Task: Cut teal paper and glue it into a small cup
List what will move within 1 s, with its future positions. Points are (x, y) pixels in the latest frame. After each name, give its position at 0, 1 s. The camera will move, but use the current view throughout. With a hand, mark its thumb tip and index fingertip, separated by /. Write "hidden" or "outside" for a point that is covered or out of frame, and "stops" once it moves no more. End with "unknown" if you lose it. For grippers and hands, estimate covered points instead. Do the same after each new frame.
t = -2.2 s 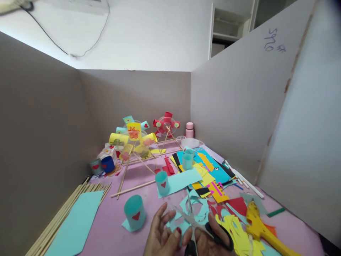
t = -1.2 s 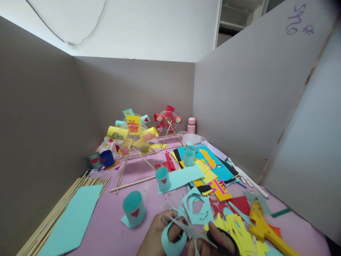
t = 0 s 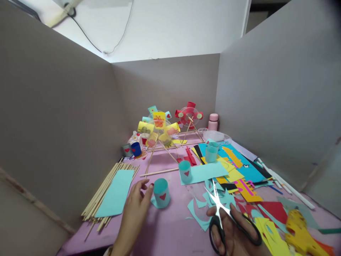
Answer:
black-handled scissors: (223, 213) (215, 212)
teal paper cup with red heart: (161, 193) (196, 225)
left hand: (151, 184)/(151, 182) (187, 220)/(194, 213)
right hand: (226, 202)/(210, 214) (207, 229)/(202, 206)

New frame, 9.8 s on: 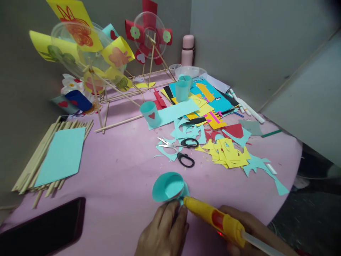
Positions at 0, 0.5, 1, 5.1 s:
yellow hot glue gun: hidden hidden (219, 209) (251, 145)
left hand: (184, 223)/(187, 208) (184, 222)/(186, 206) (183, 223)/(185, 207) (167, 202)/(157, 166)

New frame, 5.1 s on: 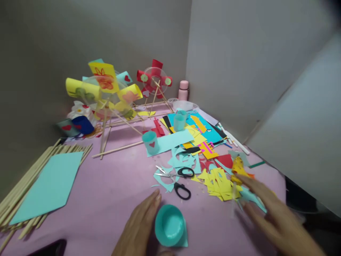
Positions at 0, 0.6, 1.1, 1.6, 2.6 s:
teal paper cup with red heart: (170, 225) (177, 229) (176, 231) (160, 230) (168, 229)
left hand: (168, 244)/(159, 199) (167, 238)/(162, 201) (168, 245)/(158, 199) (155, 236)/(145, 200) (158, 215)/(163, 201)
right hand: (243, 200)/(237, 178) (197, 230)/(183, 205) (193, 227)/(181, 206) (171, 228)/(147, 215) (193, 225)/(185, 206)

